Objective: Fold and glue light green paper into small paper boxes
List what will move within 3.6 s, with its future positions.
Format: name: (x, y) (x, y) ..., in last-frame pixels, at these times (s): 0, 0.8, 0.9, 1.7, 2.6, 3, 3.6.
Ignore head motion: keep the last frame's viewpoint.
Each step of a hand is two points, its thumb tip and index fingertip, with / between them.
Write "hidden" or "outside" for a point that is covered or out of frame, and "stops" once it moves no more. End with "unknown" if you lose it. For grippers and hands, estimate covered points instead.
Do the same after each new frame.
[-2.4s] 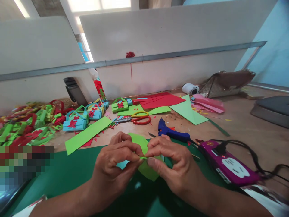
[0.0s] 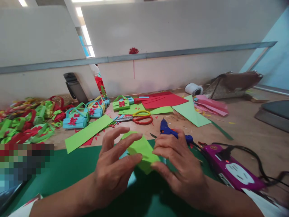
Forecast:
folded light green paper: (143, 153) (143, 151) (144, 152) (142, 149) (145, 150) (143, 151) (136, 146)
left hand: (133, 155)/(141, 160) (142, 160)/(149, 167) (142, 161)/(148, 168) (135, 158)/(140, 157) (129, 150)/(134, 151) (137, 156)/(133, 153) (129, 146)/(132, 149)
right hand: (154, 159)/(155, 157) (157, 164)/(150, 165) (158, 166)/(149, 166) (157, 162)/(152, 164) (160, 153)/(155, 158) (160, 152)/(156, 157) (178, 134)/(170, 129)

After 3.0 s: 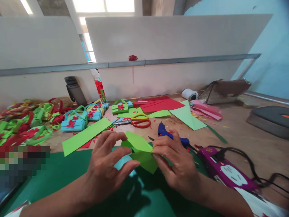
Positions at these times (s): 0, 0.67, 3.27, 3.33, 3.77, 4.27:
folded light green paper: (141, 152) (134, 147) (121, 142) (121, 142) (124, 138) (123, 139)
blue hot glue gun: (168, 134) (166, 136) hidden (173, 145) (172, 149) hidden
left hand: (135, 157)/(132, 154) (127, 147)/(130, 151) (123, 158)/(127, 159) (123, 157)/(127, 158) (124, 155)/(126, 158) (122, 151)/(127, 154)
right hand: (157, 153)/(153, 157) (174, 137)/(167, 132) unknown

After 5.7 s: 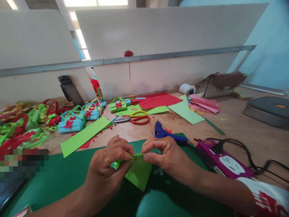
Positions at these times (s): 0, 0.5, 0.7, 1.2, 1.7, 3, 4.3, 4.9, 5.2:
folded light green paper: (138, 169) (137, 170) (136, 171) (135, 172) (140, 166) (142, 163) (128, 167) (134, 172) (135, 181)
left hand: (133, 156)/(134, 167) (135, 157)/(136, 166) (134, 156)/(135, 167) (133, 157)/(137, 166) (138, 156)/(139, 157) (124, 144)/(135, 149) (122, 156)/(122, 151) (125, 165)/(130, 165) (125, 162)/(122, 173)
right hand: (142, 157)/(143, 159) (140, 155)/(140, 161) (140, 155)/(139, 162) (140, 156)/(137, 163) (142, 153)/(145, 162) (147, 136)/(148, 139) (143, 164)/(150, 169) (139, 153)/(146, 158) (140, 151)/(148, 162)

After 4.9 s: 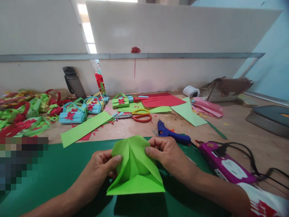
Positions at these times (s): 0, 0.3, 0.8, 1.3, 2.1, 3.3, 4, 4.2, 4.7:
folded light green paper: (135, 167) (135, 176) (132, 175) (134, 183) (139, 185) (134, 173) (138, 185) (135, 184) (137, 179)
left hand: (127, 159)/(130, 160) (126, 156)/(123, 167) (121, 157)/(122, 148) (120, 167)/(125, 148) (119, 168)/(122, 148) (113, 151)/(108, 158) (135, 157)/(133, 141) (129, 151)/(132, 159) (127, 147)/(134, 152)
right hand: (142, 148)/(148, 155) (143, 147)/(150, 158) (142, 154)/(143, 153) (144, 164)/(141, 132) (148, 146)/(146, 151) (153, 140)/(159, 148) (152, 146)/(156, 155) (156, 167)/(148, 169) (163, 185)/(149, 175)

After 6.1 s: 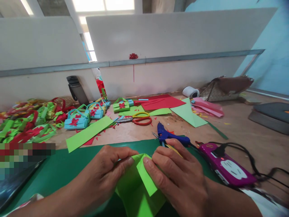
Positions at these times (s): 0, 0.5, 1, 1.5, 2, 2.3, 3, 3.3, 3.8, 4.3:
folded light green paper: (141, 184) (140, 187) (139, 190) (139, 190) (140, 190) (141, 191) (137, 191) (141, 191) stops
left hand: (138, 159)/(141, 169) (137, 163)/(146, 164) (141, 170)/(144, 184) (142, 176)/(142, 190) (145, 174)/(159, 177) (145, 171)/(162, 177) (141, 161)/(134, 188) (145, 164)/(144, 186) (145, 164)/(152, 189) (148, 171)/(152, 190)
right hand: (159, 179)/(144, 165) (156, 171)/(143, 161) (152, 173)/(143, 164) (156, 179)/(143, 164) (155, 177)/(142, 163) (155, 177)/(142, 162) (152, 182)/(141, 163) (158, 185)/(143, 162) (157, 182)/(145, 163) (153, 182)/(143, 165)

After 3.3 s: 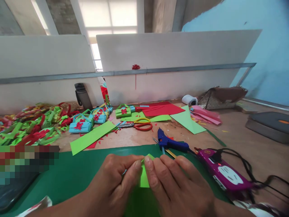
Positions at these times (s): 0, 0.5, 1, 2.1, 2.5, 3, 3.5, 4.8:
folded light green paper: (143, 186) (144, 186) (144, 187) (144, 159) stops
left hand: (146, 161)/(145, 182) (146, 161)/(153, 184) (149, 168)/(152, 187) (141, 164)/(149, 168) (139, 163)/(149, 168) (141, 161)/(150, 167) (138, 158)/(145, 166) (135, 156)/(143, 163)
right hand: (157, 180)/(145, 161) (156, 178)/(146, 162) (154, 178)/(144, 165) (150, 164)/(152, 165) (149, 160)/(152, 165) (153, 159)/(147, 164) (155, 158)/(152, 166) (161, 161)/(151, 163)

